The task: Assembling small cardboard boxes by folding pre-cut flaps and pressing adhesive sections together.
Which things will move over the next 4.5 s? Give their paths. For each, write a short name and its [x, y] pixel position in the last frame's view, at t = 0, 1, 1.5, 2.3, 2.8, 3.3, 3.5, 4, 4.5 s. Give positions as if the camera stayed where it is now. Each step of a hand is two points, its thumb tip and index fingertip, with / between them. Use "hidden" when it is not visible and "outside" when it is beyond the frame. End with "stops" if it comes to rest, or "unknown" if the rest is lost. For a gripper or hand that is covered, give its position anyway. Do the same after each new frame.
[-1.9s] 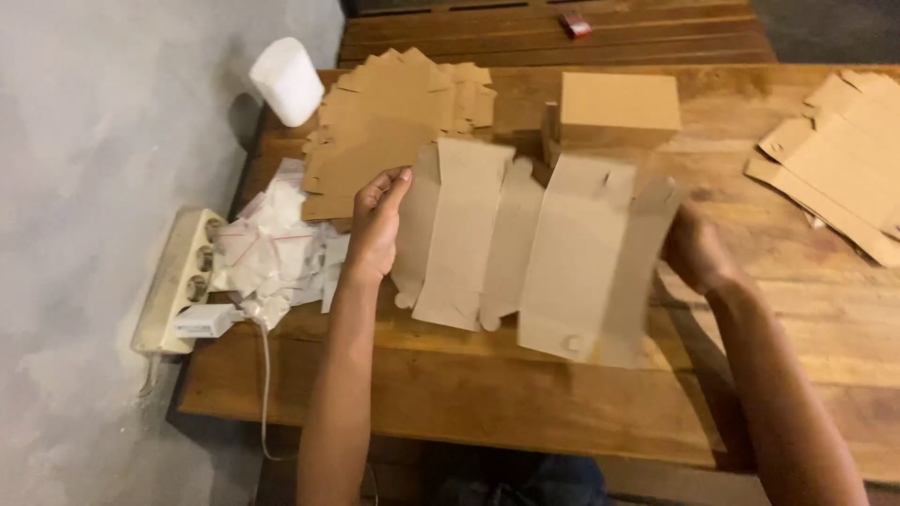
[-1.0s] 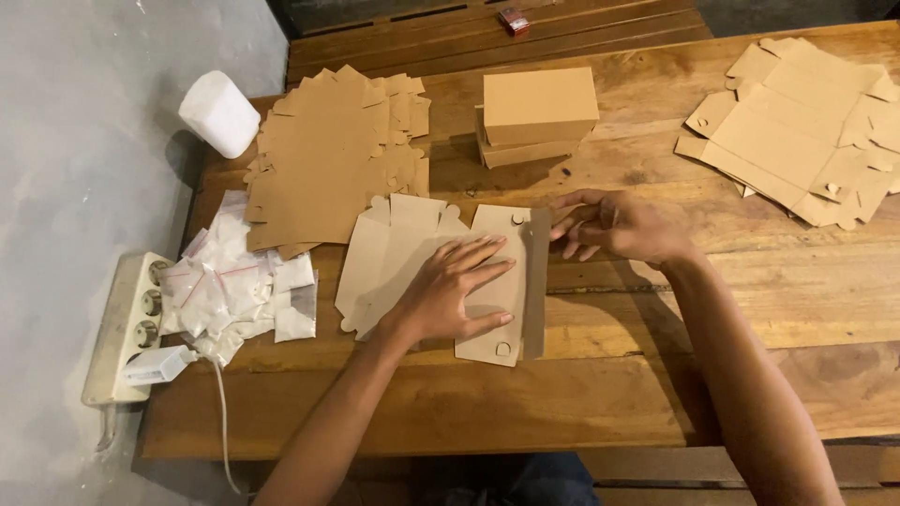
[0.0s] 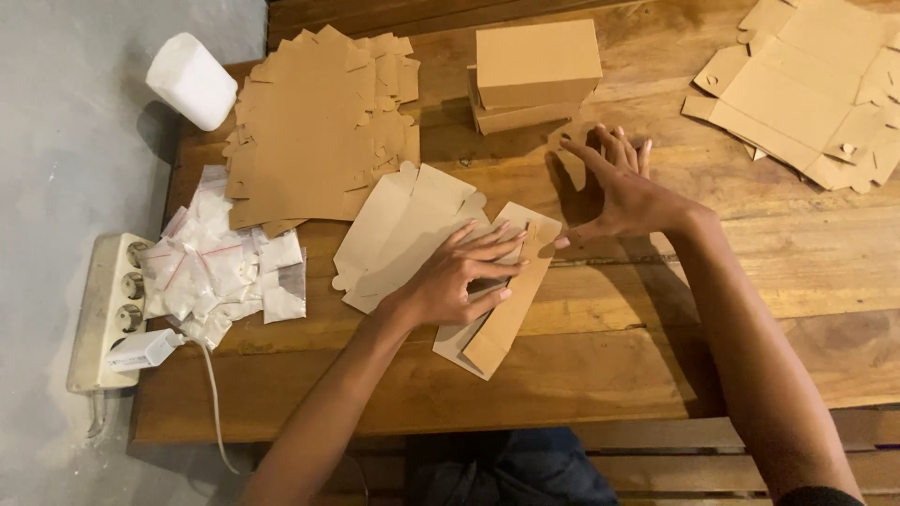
left hand: [507, 295]/[527, 273] [507, 292]/[512, 269] [509, 288]/[528, 253] [508, 288]/[531, 251] [510, 291]/[518, 265] [513, 288]/[519, 259] [509, 288]/[528, 252] [509, 288]/[530, 252] [517, 292]/[507, 242]
right hand: [556, 253]/[558, 143] [495, 347]/[479, 197] [518, 322]/[512, 169] [523, 294]/[537, 151] [493, 349]/[488, 195] [504, 332]/[500, 177] [522, 305]/[532, 154] [539, 272]/[564, 142] [533, 325]/[490, 196]

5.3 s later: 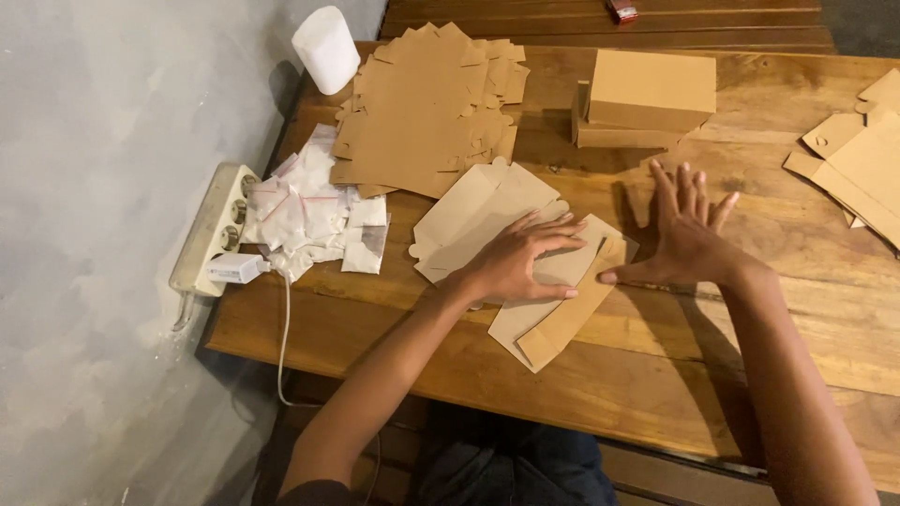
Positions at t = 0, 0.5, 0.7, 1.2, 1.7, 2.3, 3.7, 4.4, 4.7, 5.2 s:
left hand: [576, 295]/[585, 247] [576, 295]/[587, 247] [579, 298]/[587, 246] [569, 297]/[573, 249] [578, 299]/[588, 245] [576, 300]/[588, 239] [563, 273]/[567, 215] [574, 301]/[570, 211] [565, 296]/[568, 211] [566, 295]/[567, 219]
right hand: [606, 280]/[653, 159] [599, 292]/[634, 170] [602, 316]/[605, 183] [544, 365]/[549, 221] [591, 307]/[622, 178] [585, 313]/[601, 197] [620, 296]/[636, 199] [569, 336]/[573, 211] [539, 362]/[546, 223] [545, 352]/[549, 212]

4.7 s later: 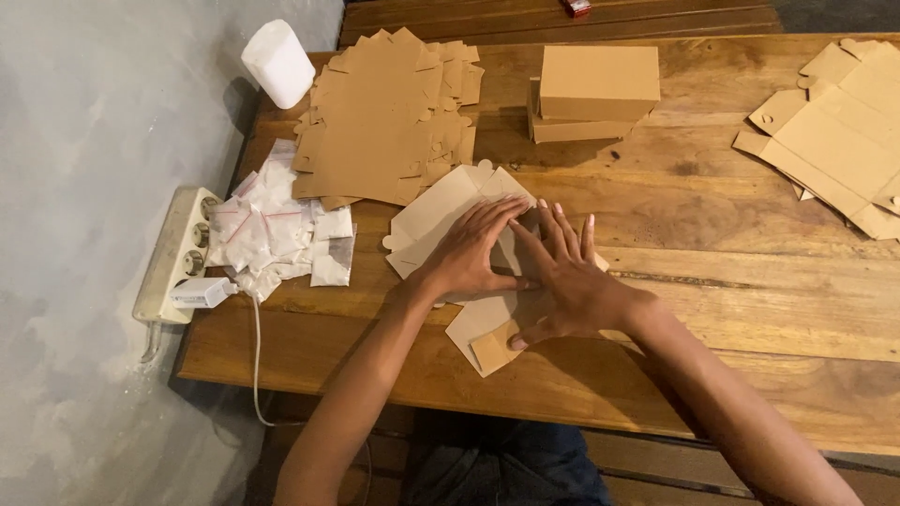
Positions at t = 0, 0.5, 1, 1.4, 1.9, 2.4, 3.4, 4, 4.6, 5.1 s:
right hand: [511, 360]/[507, 222] [517, 349]/[509, 210] [581, 297]/[588, 185] [565, 308]/[563, 189] [522, 354]/[514, 214] [508, 367]/[498, 223] [563, 317]/[573, 183] [513, 371]/[500, 229] [517, 358]/[516, 224] [575, 298]/[587, 190]

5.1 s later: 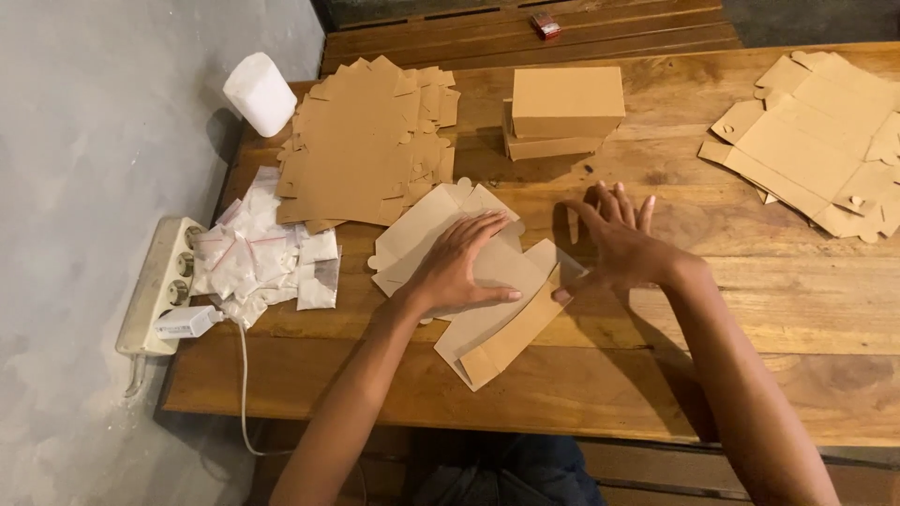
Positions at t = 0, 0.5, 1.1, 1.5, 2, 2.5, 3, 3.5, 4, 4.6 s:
flat die-cut cardboard box blank: [471, 281] [471, 280] [471, 281] [471, 280] [471, 279] [469, 276] [518, 171] [492, 239] [483, 257] [474, 266]
left hand: [519, 302]/[511, 222] [519, 302]/[511, 222] [517, 300]/[508, 223] [518, 301]/[511, 223] [513, 290]/[508, 221] [461, 242]/[451, 202] [330, 206]/[367, 231] [397, 223]/[400, 193] [390, 241]/[390, 202] [526, 292]/[520, 238]
right hand: [558, 309]/[563, 203] [539, 319]/[545, 214] [504, 366]/[503, 227] [502, 374]/[495, 242] [546, 318]/[533, 238] [545, 321]/[534, 313] [633, 169]/[647, 172] [589, 239]/[595, 225] [581, 245]/[590, 251] [576, 229]/[571, 244]

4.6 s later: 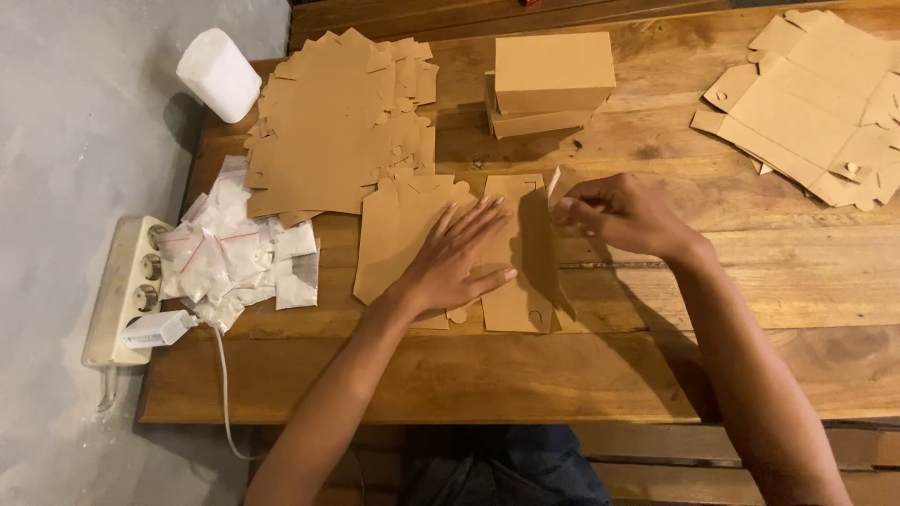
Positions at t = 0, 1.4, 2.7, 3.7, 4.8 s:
left hand: [518, 278]/[510, 221] [534, 307]/[520, 231] [526, 285]/[522, 214] [527, 282]/[524, 213] [523, 294]/[520, 225]
right hand: [568, 209]/[564, 225] [542, 275]/[559, 161] [528, 324]/[539, 183] [535, 209]/[558, 155] [530, 319]/[533, 183]

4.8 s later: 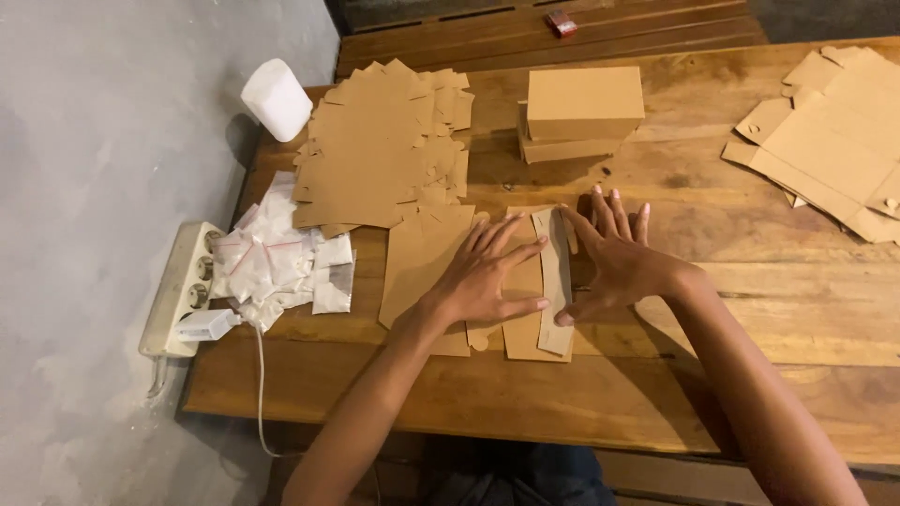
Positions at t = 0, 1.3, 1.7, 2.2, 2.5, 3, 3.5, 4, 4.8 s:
right hand: [553, 336]/[560, 205] [562, 229]/[570, 192] [556, 286]/[551, 226] [557, 339]/[550, 224] [561, 324]/[559, 214] [557, 273]/[576, 183] [561, 247]/[585, 177] [562, 315]/[574, 198] [556, 254]/[566, 188]

